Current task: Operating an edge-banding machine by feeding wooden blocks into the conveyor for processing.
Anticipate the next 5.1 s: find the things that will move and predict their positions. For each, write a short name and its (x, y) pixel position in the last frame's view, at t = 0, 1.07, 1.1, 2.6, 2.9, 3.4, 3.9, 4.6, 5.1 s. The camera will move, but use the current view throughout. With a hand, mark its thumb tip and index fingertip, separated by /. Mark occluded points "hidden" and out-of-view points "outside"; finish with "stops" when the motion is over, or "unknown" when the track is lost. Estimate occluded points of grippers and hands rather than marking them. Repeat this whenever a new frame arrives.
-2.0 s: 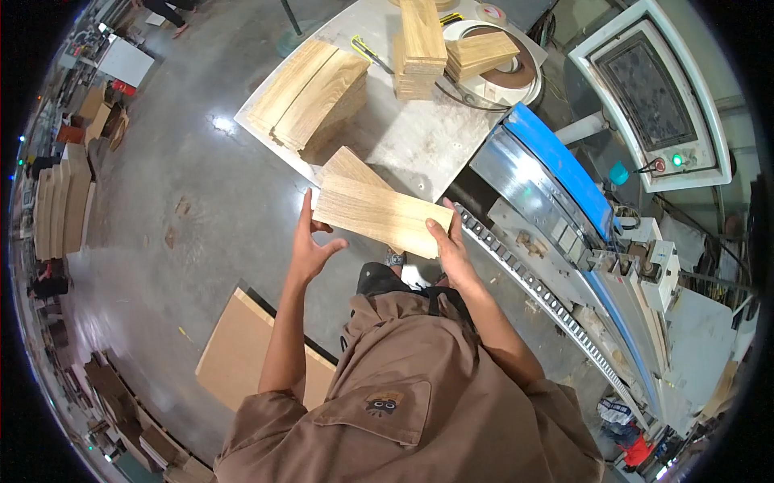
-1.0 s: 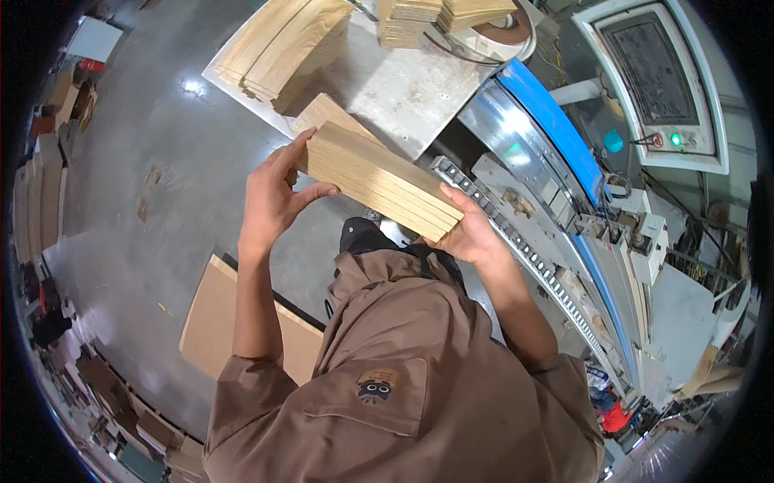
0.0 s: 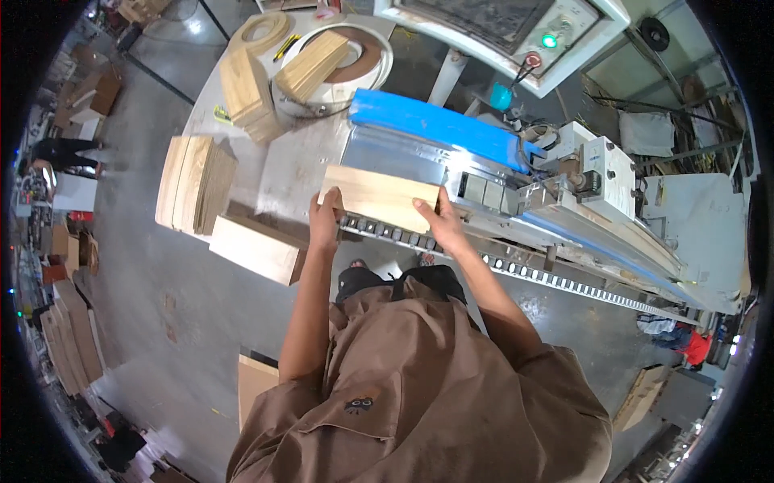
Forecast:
small stack of wooden boards: (380, 199) (349, 155) (352, 155) (360, 153) stops
light wooden board: hidden hidden hidden (463, 187) (480, 192) hidden hidden hidden hidden
light wooden board: hidden hidden hidden hidden hidden hidden (347, 148) (460, 181) (459, 179)
left hand: (334, 190)/(332, 190) (341, 172)/(349, 133) (346, 171)/(354, 132) (433, 197)/(441, 167) (465, 205)/(469, 177) (401, 178)/(400, 158) (325, 167)/(344, 130) (438, 196)/(445, 167) (412, 189)/(419, 159)
right hand: (415, 200)/(421, 190) (393, 172)/(417, 162) (400, 179)/(422, 170) (470, 214)/(464, 204) (493, 226)/(487, 214) (469, 241)/(471, 237) (466, 238)/(468, 237) (473, 225)/(475, 214) (467, 205)/(457, 199)

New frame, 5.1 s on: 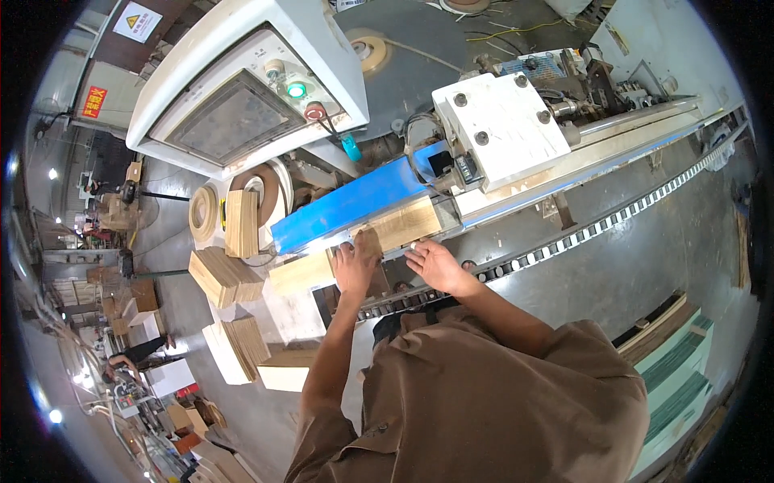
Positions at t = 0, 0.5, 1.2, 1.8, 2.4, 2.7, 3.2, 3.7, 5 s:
light wooden board: (397, 227) (407, 223) (445, 209) hidden hidden hidden hidden hidden hidden
light wooden board: hidden hidden hidden (304, 271) (399, 230) (400, 226) (399, 226) (425, 217) hidden
left hand: (373, 258)/(358, 234) (384, 257)/(371, 228) (420, 239)/(405, 214) (310, 290)/(297, 256) (405, 251)/(389, 219) (401, 245)/(380, 223) (381, 255)/(365, 232) (413, 244)/(399, 218) (335, 282)/(318, 253)
right hand: (420, 243)/(413, 240) (429, 253)/(427, 236) (461, 260)/(459, 252) (458, 259)/(461, 255) (457, 257)/(459, 251) (438, 248)/(435, 239) (422, 252)/(422, 239) (457, 248)/(451, 229) (450, 269)/(458, 259)

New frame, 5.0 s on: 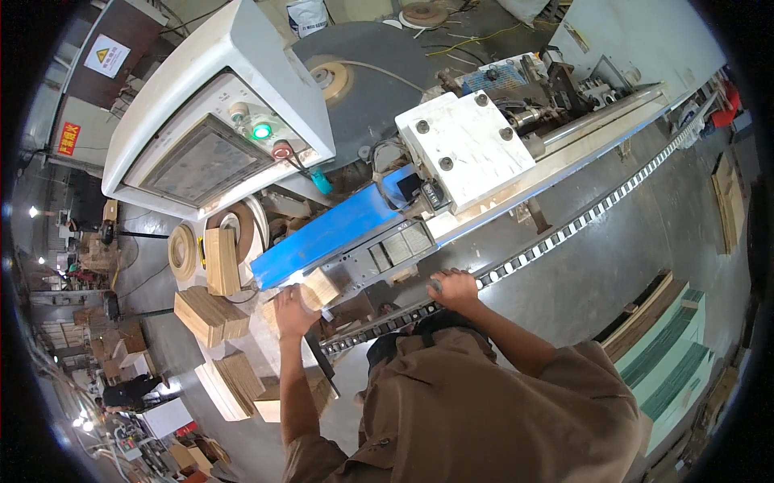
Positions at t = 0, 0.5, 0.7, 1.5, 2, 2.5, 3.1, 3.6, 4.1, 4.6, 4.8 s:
light wooden board: (301, 298) (374, 254) (373, 255) (375, 253) (401, 243) (432, 228) hidden hidden hidden hidden hidden
light wooden board: hidden (292, 304) (292, 304) (292, 304) (292, 304) (292, 304) (312, 295) (379, 253) (377, 250) (380, 250) (387, 247)
left hand: (319, 312)/(299, 284) (384, 271)/(371, 252) (382, 270)/(372, 255) (357, 284)/(339, 262) (390, 268)/(370, 245) (383, 268)/(369, 254) (320, 311)/(304, 281) (386, 275)/(383, 252) (378, 274)/(364, 255) (363, 281)/(350, 258) (372, 276)/(358, 253)
right hand: (430, 288)/(437, 277) (430, 287)/(434, 278) (426, 282)/(427, 273) (405, 272)/(404, 260) (435, 264)/(432, 249) (454, 269)/(452, 261) (451, 272)/(454, 270) (451, 271)/(452, 268) (403, 270)/(404, 261) (408, 273)/(404, 260) (419, 271)/(413, 257)

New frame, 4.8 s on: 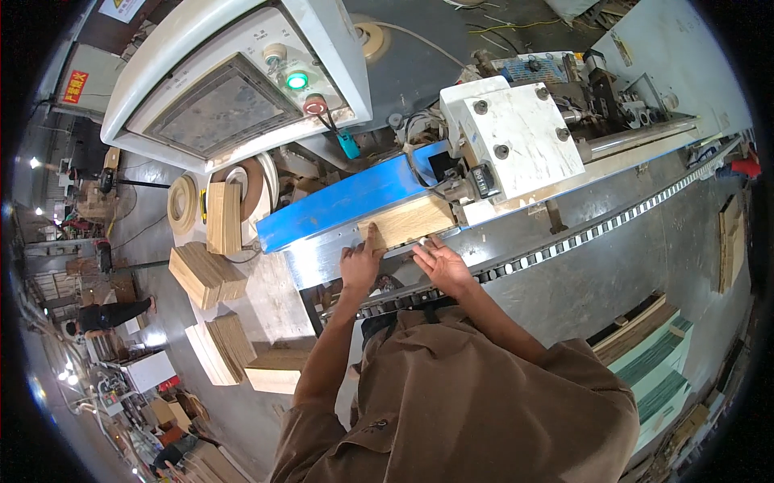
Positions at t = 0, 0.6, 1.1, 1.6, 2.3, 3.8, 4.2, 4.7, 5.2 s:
light wooden board: (406, 222) (442, 210) hidden hidden hidden hidden hidden hidden hidden
tall stack of wooden boards: (277, 371) (277, 371) (277, 371) (277, 371) (309, 365) (299, 362) (292, 361) (277, 345) (274, 309)
left hand: (383, 249)/(372, 223) (443, 227)/(430, 202) (410, 271)/(400, 261) (284, 338)/(275, 330) (293, 369)/(289, 362) (274, 370)/(283, 360) (269, 371)/(278, 359) (260, 357)/(268, 344) (256, 315)/(264, 303)
right hand: (434, 251)/(428, 234) (472, 260)/(471, 246) (471, 258)/(474, 246) (410, 269)/(406, 259) (354, 346)/(355, 339) (326, 323)/(325, 329) (318, 321)/(319, 324) (287, 305)/(289, 318) (296, 261)/(294, 280)

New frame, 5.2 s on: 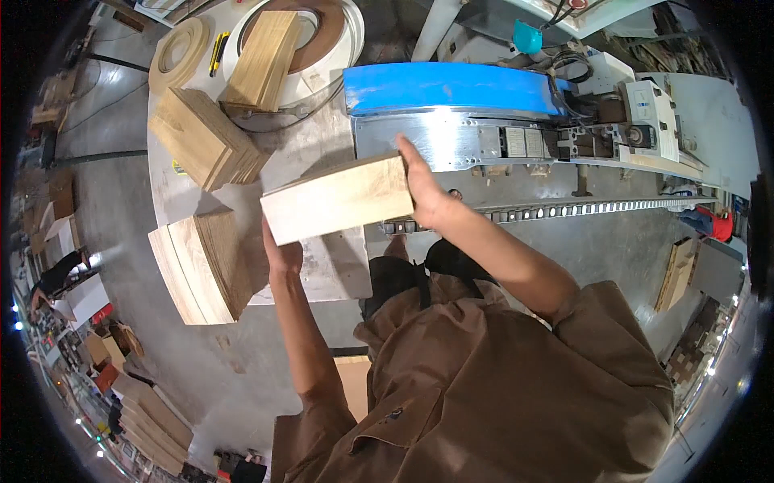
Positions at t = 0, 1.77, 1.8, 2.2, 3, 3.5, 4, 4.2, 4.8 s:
tall stack of wooden boards: (337, 199) (376, 152) stops
light wooden board: hidden (499, 136) (500, 134) (498, 135) (518, 135) hidden hidden hidden hidden
light wooden board: hidden hidden hidden hidden hidden hidden (313, 158) (359, 127) (486, 135)
left hand: (269, 213)/(281, 197) (498, 155)/(499, 118) (497, 154)/(499, 119) (475, 154)/(464, 123) (515, 154)/(507, 123) (445, 172)/(433, 122) (322, 187)/(310, 127) (377, 165)/(348, 114) (477, 158)/(478, 121)
right hand: (399, 134)/(364, 163) (522, 166)/(505, 161) (521, 164)/(505, 159) (518, 156)/(509, 152) (533, 179)/(528, 161) (523, 187)/(522, 181) (515, 189)/(515, 184) stops

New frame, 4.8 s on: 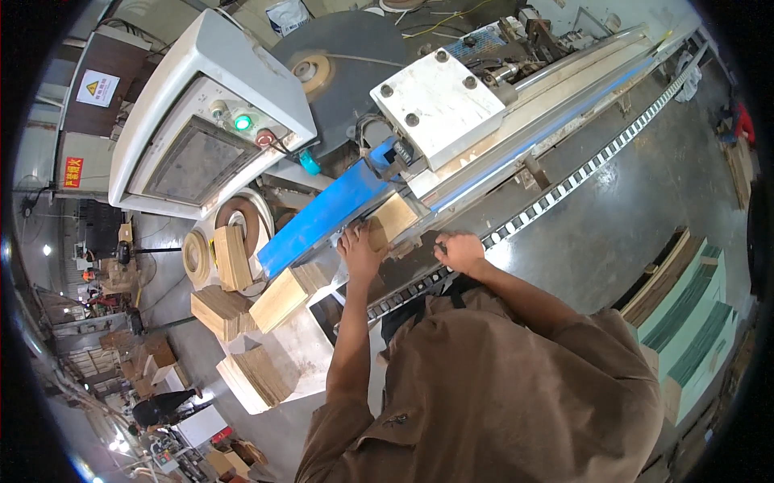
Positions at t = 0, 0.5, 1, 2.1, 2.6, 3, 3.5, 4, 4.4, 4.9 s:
light wooden board: hidden hidden hidden hidden (279, 300) (292, 282) (390, 241) (384, 221) (382, 222) (397, 216)
left hand: (387, 248)/(365, 222) (386, 243)/(364, 223) (372, 254)/(347, 238) (361, 264)/(349, 253) (295, 318)/(269, 290) (303, 301)/(272, 277) (401, 256)/(381, 226) (393, 235)/(381, 219) (372, 253)/(358, 235) (390, 243)/(378, 224)
right hand: (437, 249)/(441, 242) (400, 238)/(399, 233) (401, 232)/(397, 226) (455, 245)/(458, 241) (458, 241)/(458, 237) (456, 255)/(455, 251) (463, 254)/(463, 252) (420, 224)/(417, 223) (410, 226)/(404, 222) (429, 225)/(425, 213)

